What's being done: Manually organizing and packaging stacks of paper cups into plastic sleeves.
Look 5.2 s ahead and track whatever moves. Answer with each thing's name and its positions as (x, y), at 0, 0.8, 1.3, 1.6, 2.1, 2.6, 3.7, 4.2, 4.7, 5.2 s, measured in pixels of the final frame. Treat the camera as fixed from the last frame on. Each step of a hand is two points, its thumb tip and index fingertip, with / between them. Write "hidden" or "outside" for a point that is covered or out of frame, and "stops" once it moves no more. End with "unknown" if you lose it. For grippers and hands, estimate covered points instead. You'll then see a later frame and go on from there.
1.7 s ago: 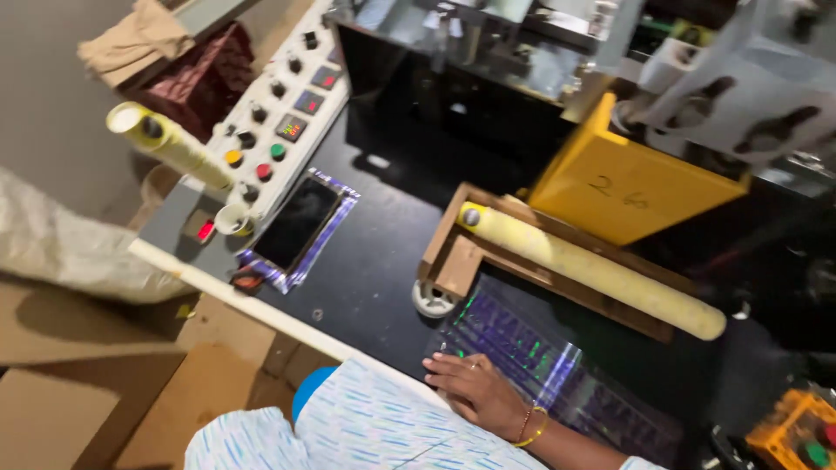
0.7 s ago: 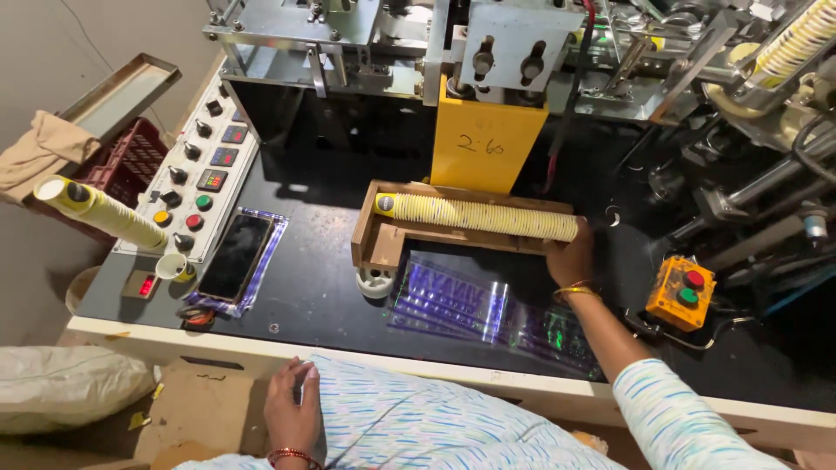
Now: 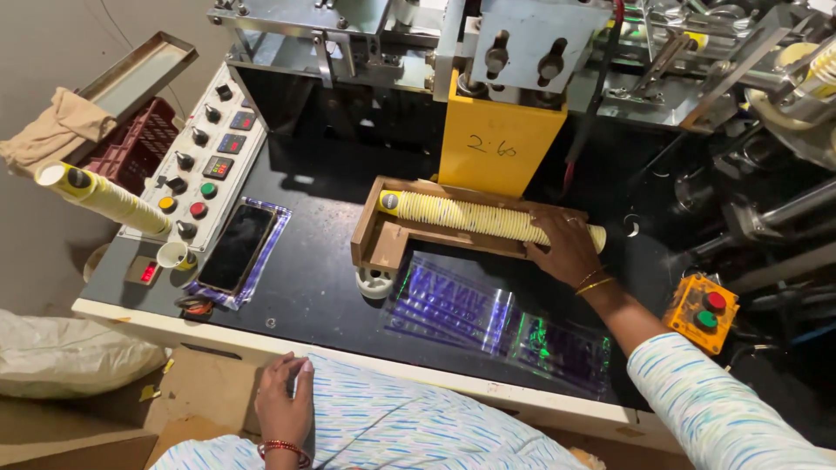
clear plastic sleeve with purple print: (499, 324) (480, 315) (476, 328) (465, 329) (471, 336) (473, 337) (444, 389) (441, 397) (447, 393) (471, 379)
short stack of yellow paper cups: (585, 236) (583, 244) (583, 244) (575, 242) (610, 243) (623, 244) stops
left hand: (307, 365)/(302, 363) (334, 363)/(337, 340) (382, 338)/(379, 335) (367, 354)/(365, 353) (367, 352)/(366, 349) (361, 349)/(365, 346) (367, 371)/(369, 355) (380, 372)/(381, 376) (382, 369)/(379, 381) (397, 370)/(374, 381)
right hand: (527, 246)/(533, 220) (483, 293)/(484, 288) (522, 292)/(517, 278) (557, 256)/(556, 224) (527, 248)/(535, 221) (540, 247)/(540, 221) (380, 360)/(380, 345) (379, 365)/(375, 349) (378, 359)/(379, 347) (384, 358)/(391, 355)

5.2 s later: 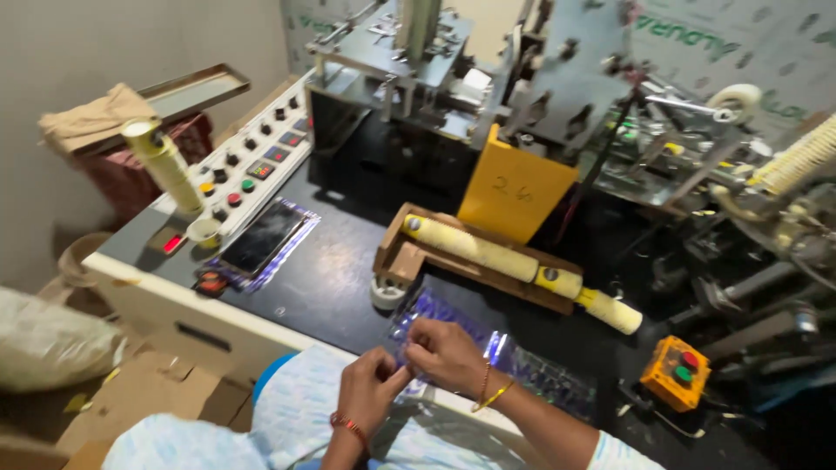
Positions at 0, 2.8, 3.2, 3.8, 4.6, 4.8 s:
long stack of yellow paper cups: (470, 248) (470, 248) (470, 248) (470, 248) (464, 249) (452, 262)
clear plastic sleeve with purple print: (483, 379) (444, 360) (447, 362) (446, 353) (438, 352) (410, 351)
long stack of yellow paper cups: (803, 159) hidden (596, 245) (494, 310) stops
left hand: (412, 367)/(388, 376) (341, 337)/(343, 337) (345, 334)/(346, 334) (346, 333)/(344, 336) (350, 334)/(349, 337) (343, 326)/(349, 324)

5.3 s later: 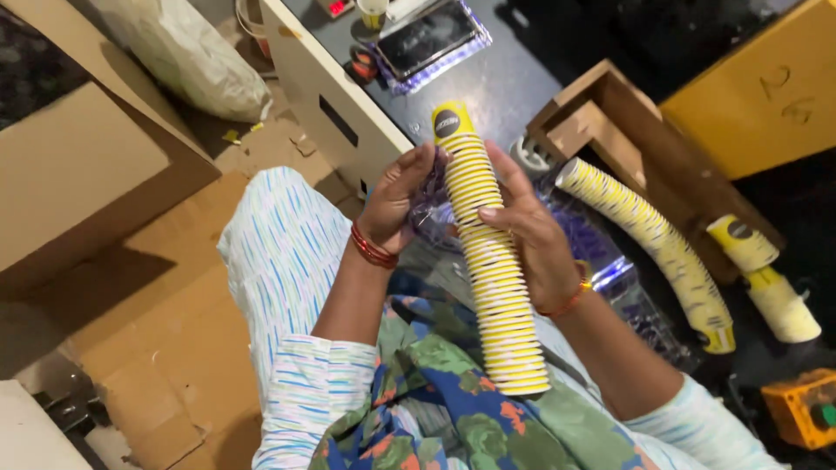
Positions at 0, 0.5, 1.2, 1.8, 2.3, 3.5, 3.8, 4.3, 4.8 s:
long stack of yellow paper cups: (489, 248) (468, 267) (465, 264) (469, 269) (473, 269) (474, 273) stops
clear plastic sleeve with purple print: (441, 219) (485, 256) (491, 258) (483, 263) (425, 248) (415, 249) stops
left hand: (420, 150)/(441, 155) (385, 174)/(415, 187) (382, 176)/(412, 189) (387, 178)/(410, 193) (391, 180)/(416, 192) stops
right hand: (487, 217)/(484, 148) (590, 416)/(565, 396) (589, 423)/(554, 402) (568, 420)/(538, 380) (558, 403)/(531, 359) (533, 379)/(516, 330) (524, 365)/(509, 318) (509, 349)/(500, 298) (501, 328)/(495, 275)

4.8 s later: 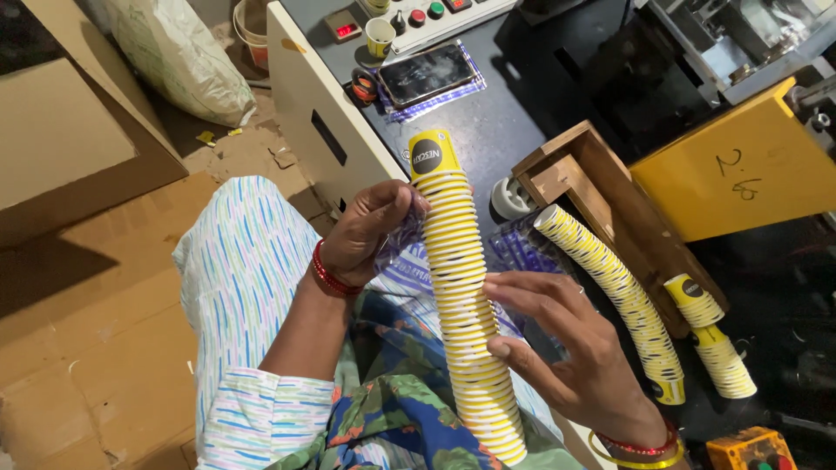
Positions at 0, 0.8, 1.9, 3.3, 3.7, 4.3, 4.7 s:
long stack of yellow paper cups: (462, 295) (466, 293) (464, 284) (523, 268) (503, 242) (496, 230) (567, 216)
clear plastic sleeve with purple print: (409, 261) (411, 262) (409, 256) (540, 124) (514, 207) (502, 239) (549, 225)
left hand: (400, 194)/(416, 206) (406, 195)/(422, 207) (407, 190)/(423, 202) (567, 151)/(577, 128) (528, 317)/(533, 304) (582, 366)/(572, 356) (542, 320)/(500, 228)
right hand: (494, 345)/(492, 293) (484, 310)/(486, 256) (479, 241)/(477, 194) (525, 230)/(522, 157) (533, 305)/(513, 276) (523, 296)/(533, 265) (567, 264)/(552, 265)

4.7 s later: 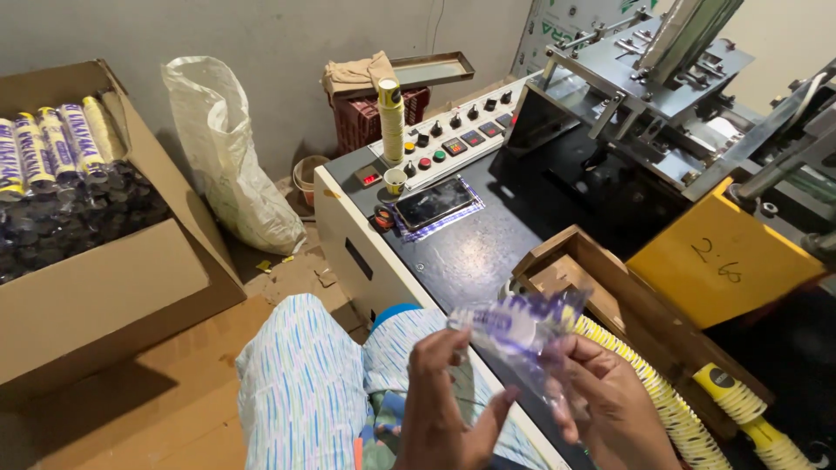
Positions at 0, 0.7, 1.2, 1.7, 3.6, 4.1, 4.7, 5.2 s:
long stack of yellow paper cups: (542, 320) (520, 348) (581, 392) (682, 357) (595, 380) (280, 196) (7, 132) hidden
clear plastic sleeve with purple print: (529, 329) (526, 356) (575, 386) (668, 352) (595, 380) (279, 196) (5, 136) hidden
left hand: (532, 414)/(479, 334) (527, 382)/(514, 347) (512, 331)/(524, 326) (503, 316)/(503, 319) (567, 402)/(586, 385) (310, 271)/(202, 225) (439, 276)/(423, 256) (460, 338)/(453, 327)
right hand: (558, 363)/(547, 365) (628, 366)/(610, 358) (565, 290)/(549, 290) (539, 357)/(529, 360) (633, 292)/(625, 289) unknown

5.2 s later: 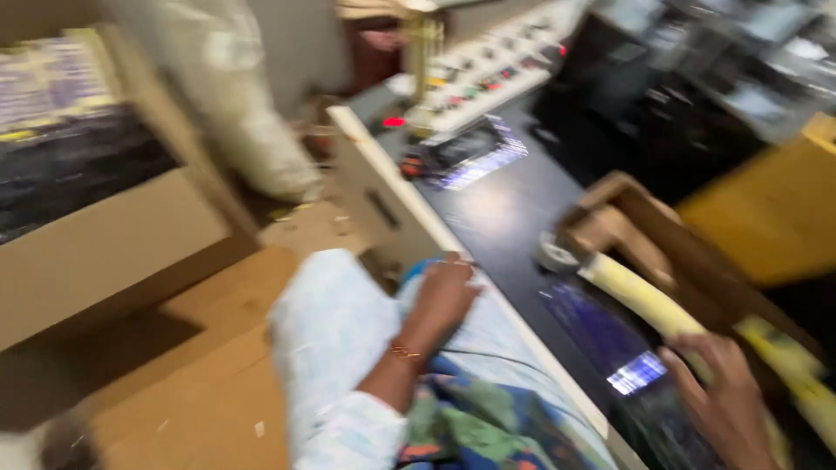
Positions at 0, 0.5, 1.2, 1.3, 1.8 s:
short stack of yellow paper cups: (803, 381) (812, 407) (804, 383) (774, 348) (658, 243)
very short stack of yellow paper cups: (762, 339) (762, 339) (741, 325) (713, 295) (619, 206)
left hand: (481, 290)/(473, 279) (467, 288)/(458, 275) (464, 291)/(454, 277) (464, 291)/(455, 275) (452, 297)/(445, 279)
right hand: (667, 359)/(676, 344) outside (829, 396)/outside (796, 359)/(802, 354) outside

